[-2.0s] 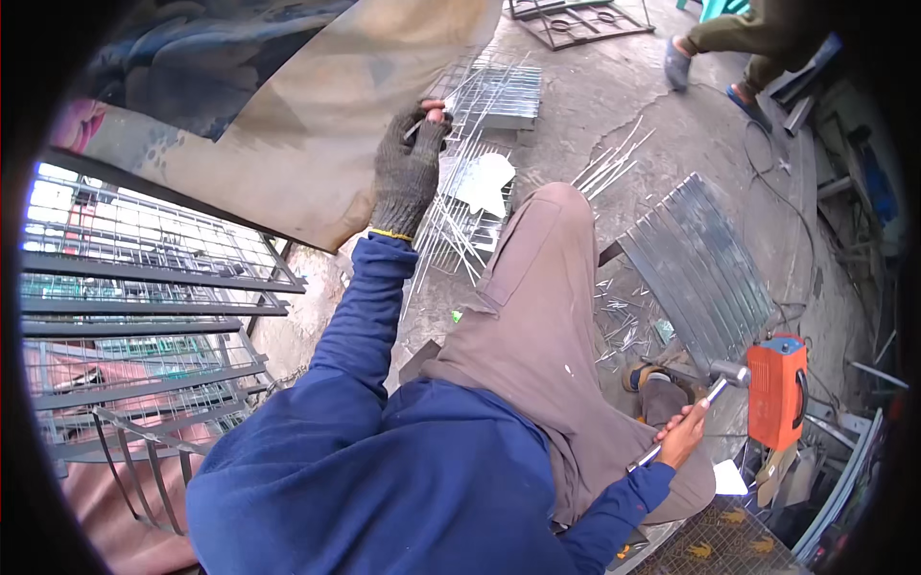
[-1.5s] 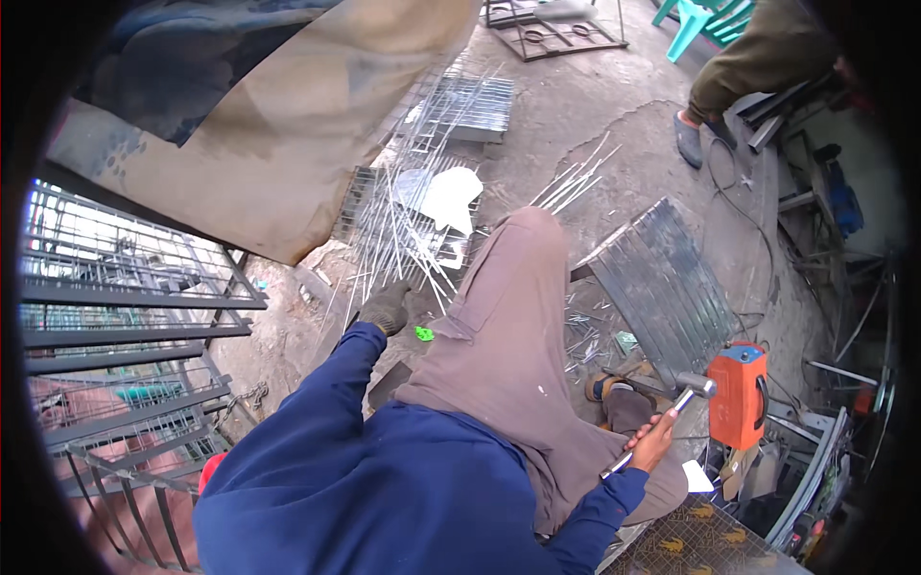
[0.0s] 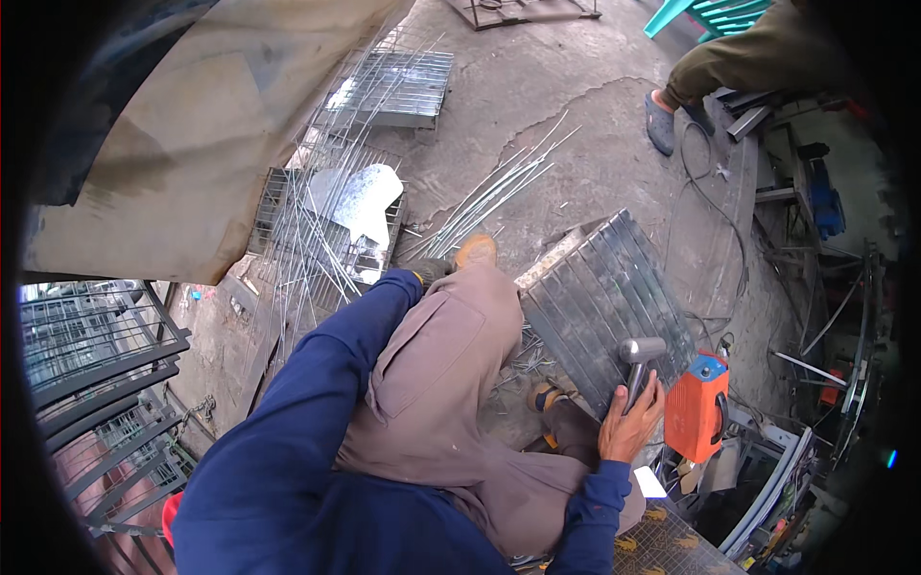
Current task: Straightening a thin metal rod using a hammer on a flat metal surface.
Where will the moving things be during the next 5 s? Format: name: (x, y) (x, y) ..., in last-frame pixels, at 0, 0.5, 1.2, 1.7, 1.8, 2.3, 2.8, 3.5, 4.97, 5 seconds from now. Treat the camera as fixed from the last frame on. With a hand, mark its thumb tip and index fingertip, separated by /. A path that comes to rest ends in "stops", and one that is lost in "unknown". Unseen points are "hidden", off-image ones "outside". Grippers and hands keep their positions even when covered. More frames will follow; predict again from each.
steel hammer: (635, 382) (645, 365) (639, 358) (634, 354) (637, 365) (629, 378) (633, 377) (635, 371) (667, 459) (671, 464)
small slatted metal table: (607, 310) (611, 306) (620, 306) (630, 320) (633, 327) (630, 329) (636, 340) stops
thin metal rod: hidden hidden hidden (596, 169) (615, 283) (621, 379) (609, 413) (675, 493) (610, 302) (600, 309)
left hand: (452, 285)/(450, 277) (460, 256)/(457, 250) (486, 220)/(491, 215) (592, 232)/(599, 216) (602, 322)/(613, 306) (595, 422)/(602, 408) (560, 457)/(569, 447) (667, 496)/(677, 493) (509, 239)/(493, 229) (508, 243)/(488, 234)
right hand: (622, 387)/(645, 379) (636, 368)/(655, 363) (629, 366)/(653, 356) (625, 371)/(644, 368) (628, 383)/(644, 383) (617, 391)/(628, 395) (616, 397)/(637, 398) (618, 399)/(634, 401) (660, 477)/(656, 470) (666, 485)/(658, 474)

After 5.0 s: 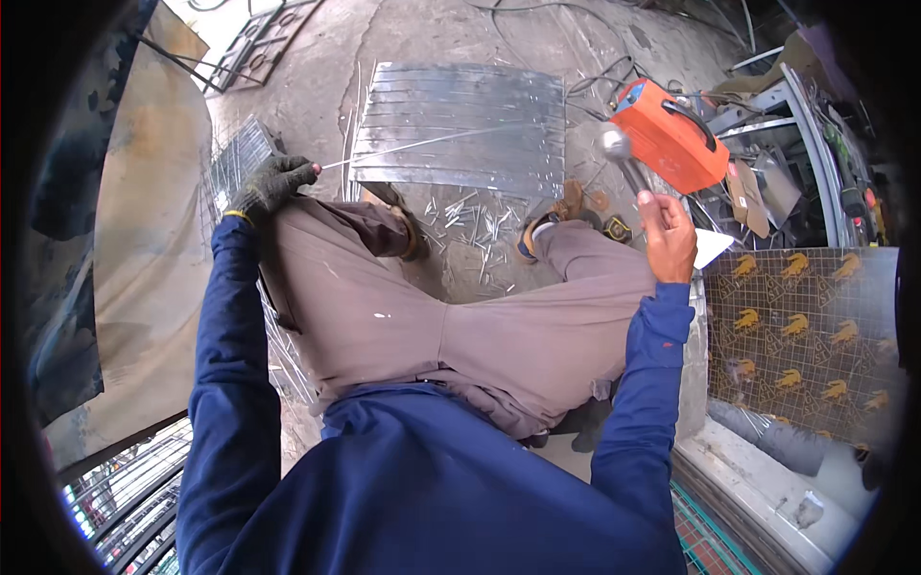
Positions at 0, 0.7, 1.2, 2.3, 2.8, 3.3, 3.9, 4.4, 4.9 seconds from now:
steel hammer: (635, 177) (637, 153) (594, 232) (555, 209) (560, 195) (535, 207) (525, 188) (506, 195) (576, 233)
thin metal rod: (436, 139) (451, 183) (454, 179) (460, 178) stops
left hand: (318, 170)/(313, 180) (337, 173)/(323, 186) (347, 172)/(336, 185) (349, 174)/(340, 184) (349, 176)/(341, 185) (352, 176)/(345, 182) (354, 173)/(346, 180) (361, 175)/(355, 177) (355, 176)/(343, 187)
right hand: (647, 196)/(645, 202) (650, 172)/(640, 204) (593, 250)/(576, 269) (547, 231)/(558, 249) (546, 229)/(555, 244) (537, 229)/(544, 245) (519, 219)/(535, 236) (499, 223)/(517, 240) (568, 255)/(571, 276)

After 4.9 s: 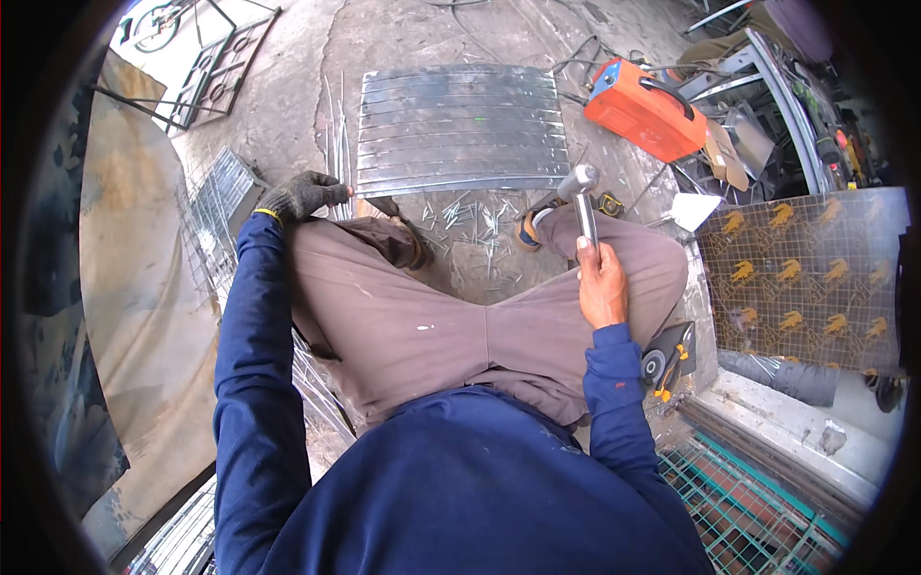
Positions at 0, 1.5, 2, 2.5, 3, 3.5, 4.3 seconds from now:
steel hammer: (586, 217) (589, 210) (592, 208) (601, 190) (584, 191) (584, 190) (573, 189)
right hand: (583, 239)/(585, 258) (581, 224)/(570, 246) (585, 228)/(575, 247) (593, 215)/(585, 237) (575, 222)/(582, 236) (580, 215)/(582, 231) (567, 219)/(571, 234)

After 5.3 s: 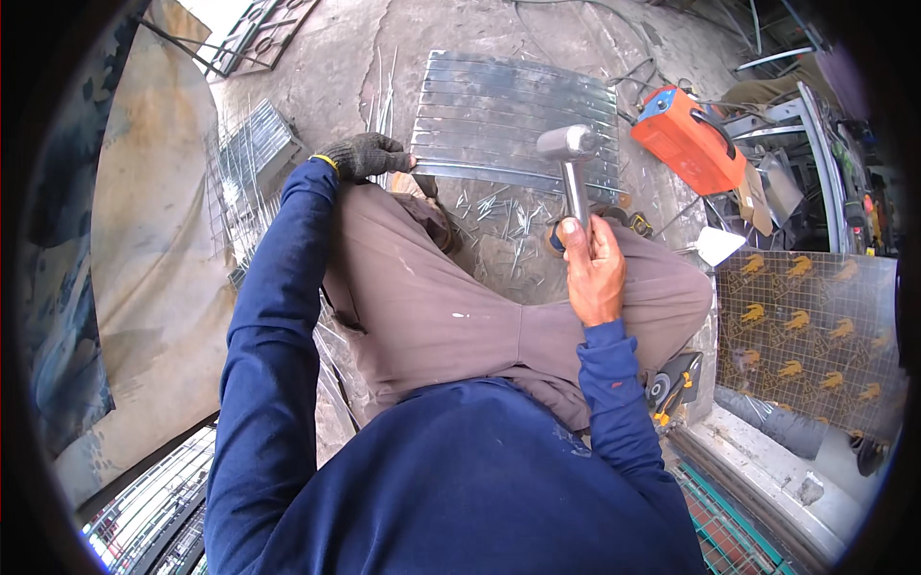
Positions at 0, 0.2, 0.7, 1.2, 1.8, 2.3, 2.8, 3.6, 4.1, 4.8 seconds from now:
steel hammer: (576, 190) (589, 188) (577, 201) (571, 200) (578, 181) (546, 184) (543, 185) (544, 178) (512, 188) (561, 187)
left hand: (415, 166)/(402, 169) (412, 166)/(402, 170) (413, 167)/(404, 170) (415, 169)/(407, 173) (418, 168)/(408, 170) (424, 166)/(413, 168) stops
right hand: (567, 225)/(567, 227) (576, 223)/(581, 216) (571, 233)/(571, 232) (565, 228)/(572, 232) (568, 216)/(574, 218) (541, 218)/(552, 218) (536, 216)/(548, 224) (534, 212)/(545, 205) (510, 217)/(524, 214) (557, 217)/(565, 214)

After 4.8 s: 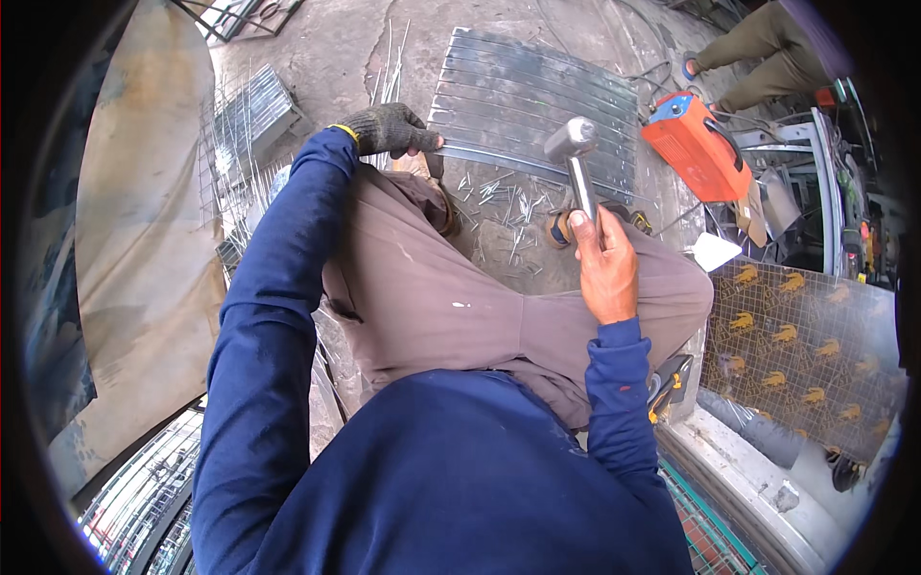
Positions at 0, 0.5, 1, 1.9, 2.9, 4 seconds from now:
steel hammer: (581, 183) (558, 190) (591, 173) (587, 203) (577, 180) (610, 202)
right hand: (577, 214)/(581, 210) (563, 217)/(572, 211) (583, 205)/(590, 199) (589, 222)/(595, 224) (568, 209)/(573, 214) (603, 226)/(606, 233)

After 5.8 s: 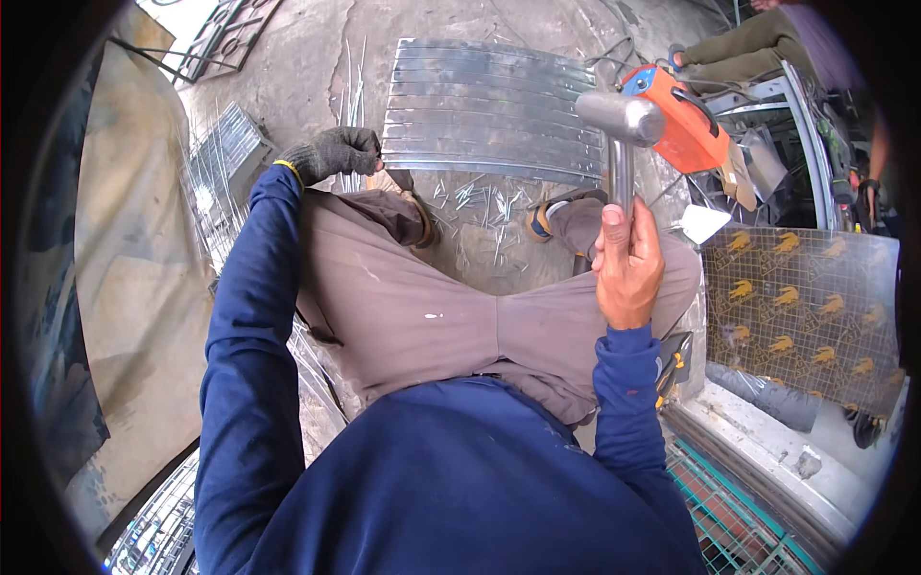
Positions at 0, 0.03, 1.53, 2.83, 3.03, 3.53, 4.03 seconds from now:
steel hammer: (620, 175) (625, 173) (564, 211) (629, 186) (601, 189) (584, 196) (585, 187)
right hand: (602, 211)/(606, 198) (608, 209)/(614, 194) (561, 237)/(563, 239) (620, 215)/(608, 221) (595, 216)/(588, 218) (593, 217)/(589, 231) (584, 215)/(581, 218)

